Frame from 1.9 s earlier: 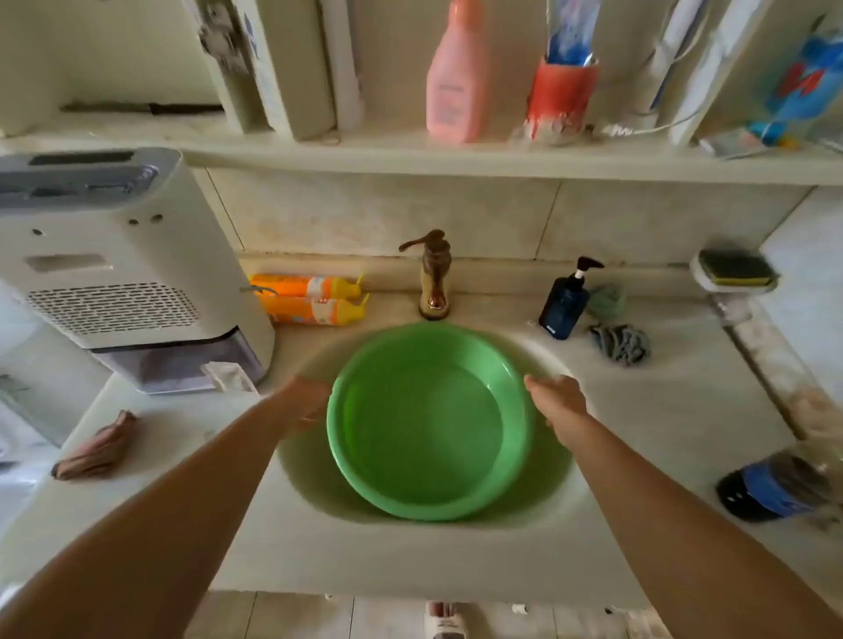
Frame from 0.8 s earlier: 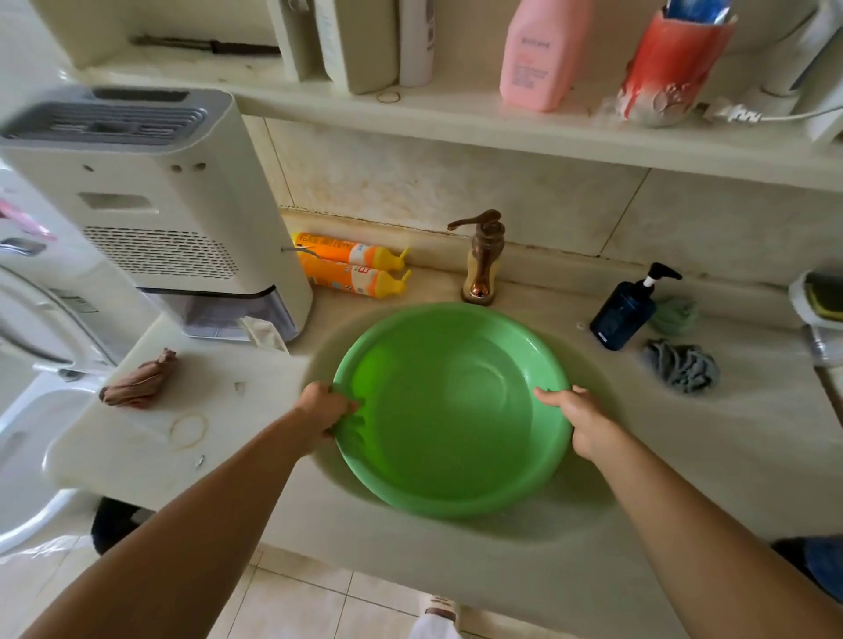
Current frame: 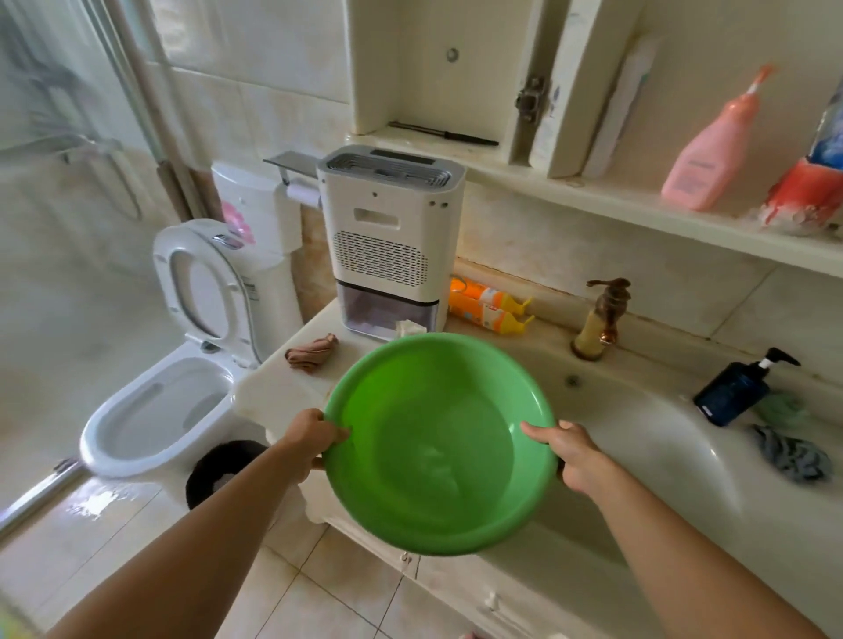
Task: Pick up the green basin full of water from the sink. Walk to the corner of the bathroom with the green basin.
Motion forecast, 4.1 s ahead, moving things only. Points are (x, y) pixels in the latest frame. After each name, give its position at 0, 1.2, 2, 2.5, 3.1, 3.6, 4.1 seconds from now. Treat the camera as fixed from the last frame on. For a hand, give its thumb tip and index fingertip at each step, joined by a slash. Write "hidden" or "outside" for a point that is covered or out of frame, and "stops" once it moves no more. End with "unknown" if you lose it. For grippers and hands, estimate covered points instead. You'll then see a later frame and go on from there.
green plastic basin: (439, 443) (412, 438) (396, 448) (168, 457) outside outside outside
left hand: (350, 435)/(340, 427) (307, 408)/(315, 424) (284, 411)/(296, 425) (33, 429)/(47, 435) outside outside outside
right hand: (516, 433)/(524, 430) (504, 406)/(500, 440) (488, 405)/(486, 433) (299, 382)/(296, 400) (12, 347)/(45, 362) outside outside

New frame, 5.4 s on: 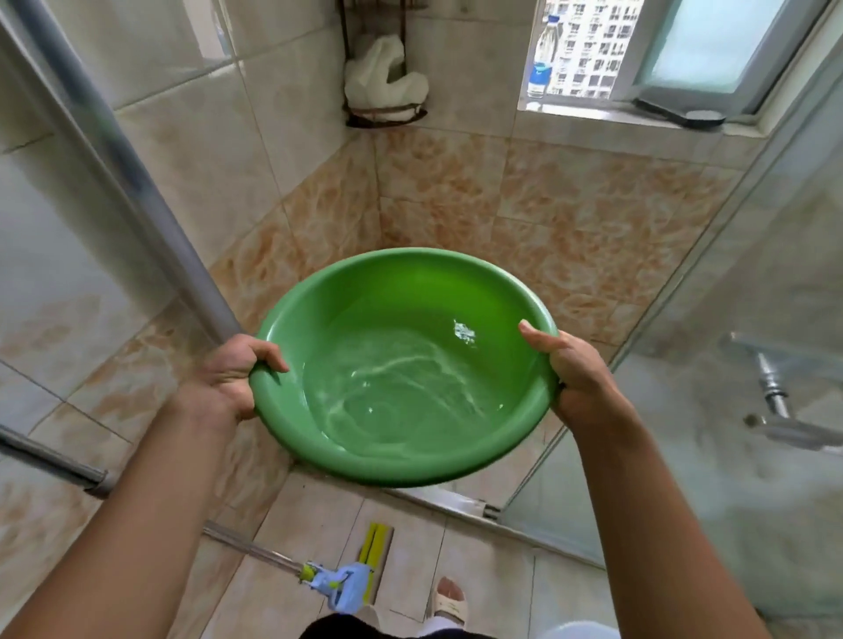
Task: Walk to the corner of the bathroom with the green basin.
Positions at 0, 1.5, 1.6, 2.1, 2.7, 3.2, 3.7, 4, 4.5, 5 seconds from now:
green plastic basin: (404, 366) (422, 228) (423, 214) (443, 171) (523, 179) (597, 171) (624, 180) (630, 186) (649, 210) (684, 266)
left hand: (283, 378)/(315, 352) (343, 225)/(362, 215) (348, 211)/(367, 200) (379, 163)/(399, 152) (467, 160)/(486, 147) (545, 151)/(565, 140) (580, 151)/(602, 148) (594, 157)/(619, 153) (614, 180)/(638, 178) (643, 230)/(662, 231)
right hand: (515, 329)/(510, 332) (498, 213)/(496, 216) (497, 203)/(494, 204) (510, 172)/(510, 176) (587, 185)/(591, 191) (658, 185)/(662, 188) (677, 202)/(683, 211) (677, 216)/(684, 223) (696, 248)/(702, 249) (734, 306)/(739, 308)

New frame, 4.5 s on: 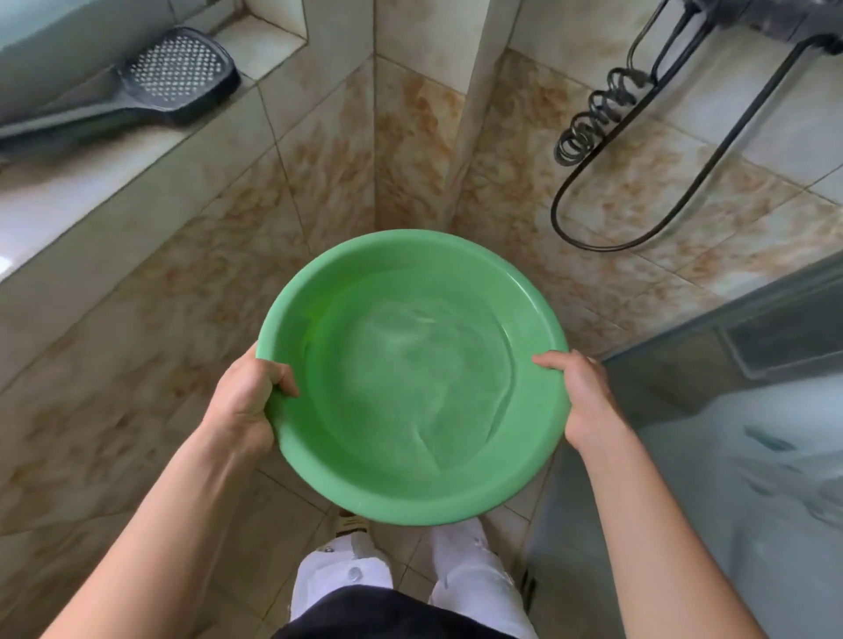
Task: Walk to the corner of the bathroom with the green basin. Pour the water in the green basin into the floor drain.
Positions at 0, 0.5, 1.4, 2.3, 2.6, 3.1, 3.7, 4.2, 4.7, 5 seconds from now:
green plastic basin: (414, 377) (502, 360) (458, 399) (461, 383) (466, 393) (478, 402) (486, 408) (489, 411) (482, 409) (480, 410)
left hand: (293, 400)/(308, 336) (417, 381)/(416, 338) (409, 418)/(405, 389) (419, 395)/(418, 378) (424, 400)/(426, 384) (433, 406)/(436, 392) (441, 411)/(442, 401) (444, 417)/(445, 409) (438, 418)/(435, 415) (435, 422)/(434, 419)
right hand: (531, 363)/(535, 354) (583, 345)/(582, 339) (514, 378)/(518, 393) (509, 365)/(518, 374) (509, 387)/(520, 392) (519, 400)/(532, 406) (525, 404)/(543, 410) (528, 408)/(547, 410) (519, 400)/(536, 401) (519, 402)/(529, 398)

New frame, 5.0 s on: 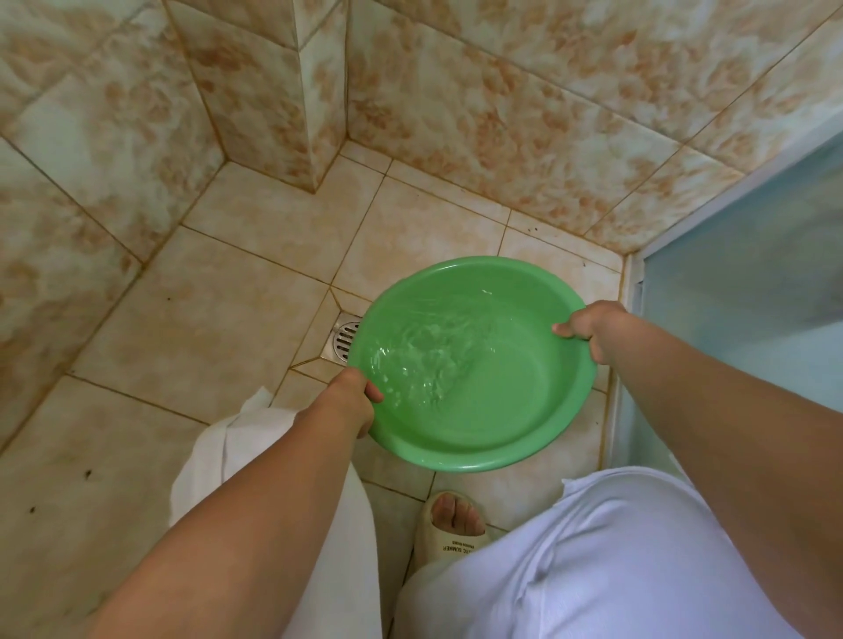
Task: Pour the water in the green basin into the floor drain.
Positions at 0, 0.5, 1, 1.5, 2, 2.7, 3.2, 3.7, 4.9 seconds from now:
green plastic basin: (472, 364) (467, 362) (457, 360) (447, 358) (445, 354) (444, 351) (444, 341) (435, 327) (336, 293)
left hand: (373, 406)/(371, 401) (370, 398)/(367, 396) (365, 406)/(362, 402) (350, 414)/(356, 402) (349, 405)/(353, 392) (344, 398)/(357, 388) (351, 401)/(363, 393) (361, 404)/(361, 400) (349, 382)/(358, 376)
right hand: (554, 333)/(566, 324) (543, 334)/(567, 326) (534, 332)/(539, 318) (516, 330)/(529, 319) (509, 319)/(528, 322) (509, 301)/(532, 310) (514, 285)/(529, 300) (480, 258)/(494, 270) (370, 261)/(397, 252)

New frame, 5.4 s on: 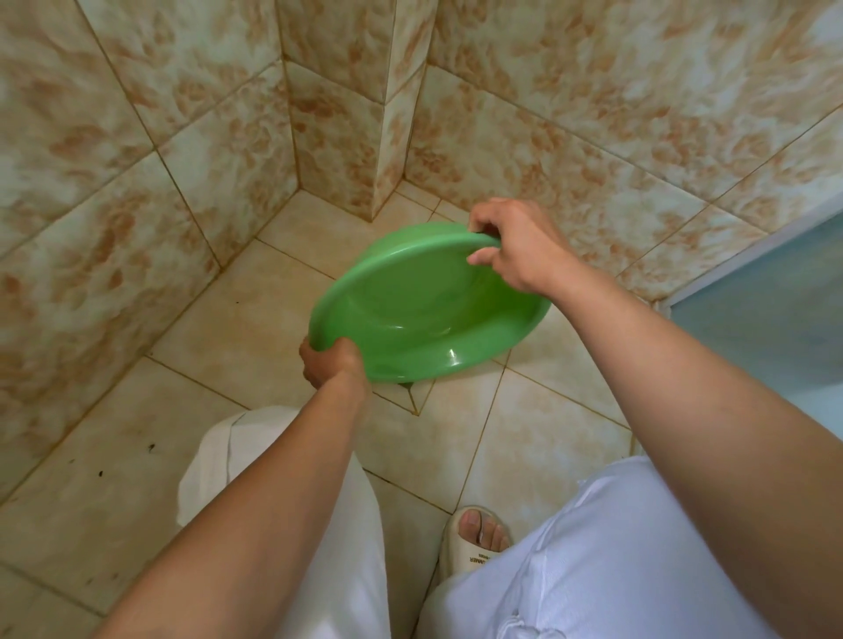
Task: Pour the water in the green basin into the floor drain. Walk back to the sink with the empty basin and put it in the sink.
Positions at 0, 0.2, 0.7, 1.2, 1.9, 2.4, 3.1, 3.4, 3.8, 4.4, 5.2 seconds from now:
green plastic basin: (428, 303) (433, 295) (433, 294) (429, 289) (515, 273) outside hidden hidden hidden hidden hidden
left hand: (339, 354)/(312, 338) (340, 344)/(338, 326) (351, 327)/(352, 317) (345, 315)/(342, 301) (412, 380)/(400, 435) (417, 247)/(376, 446) unknown
right hand: (465, 259)/(478, 245) (486, 262)/(487, 244) (532, 287)/(516, 285) (523, 282)/(510, 278) (548, 347)/(573, 343) unknown

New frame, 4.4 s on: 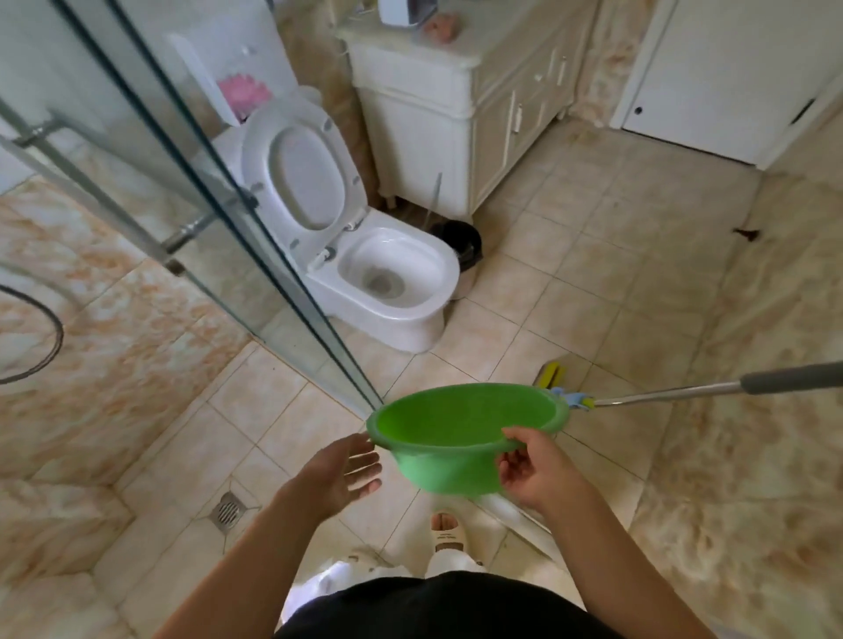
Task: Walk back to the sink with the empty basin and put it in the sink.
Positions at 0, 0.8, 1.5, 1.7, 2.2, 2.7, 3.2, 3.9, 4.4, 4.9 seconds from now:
green plastic basin: (466, 433) (603, 269) (620, 126) (615, 94) (631, 35) outside outside outside outside outside
left hand: (370, 439)/(376, 452) (507, 246)/(507, 252) (546, 128)/(547, 135) (546, 95)/(544, 107) (565, 47)/(563, 53) outside outside outside outside outside
right hand: (495, 437)/(506, 445) (634, 304)/(644, 307) (649, 140)/(654, 138) (652, 98)/(655, 101) (672, 34)/(676, 39) outside outside outside outside outside

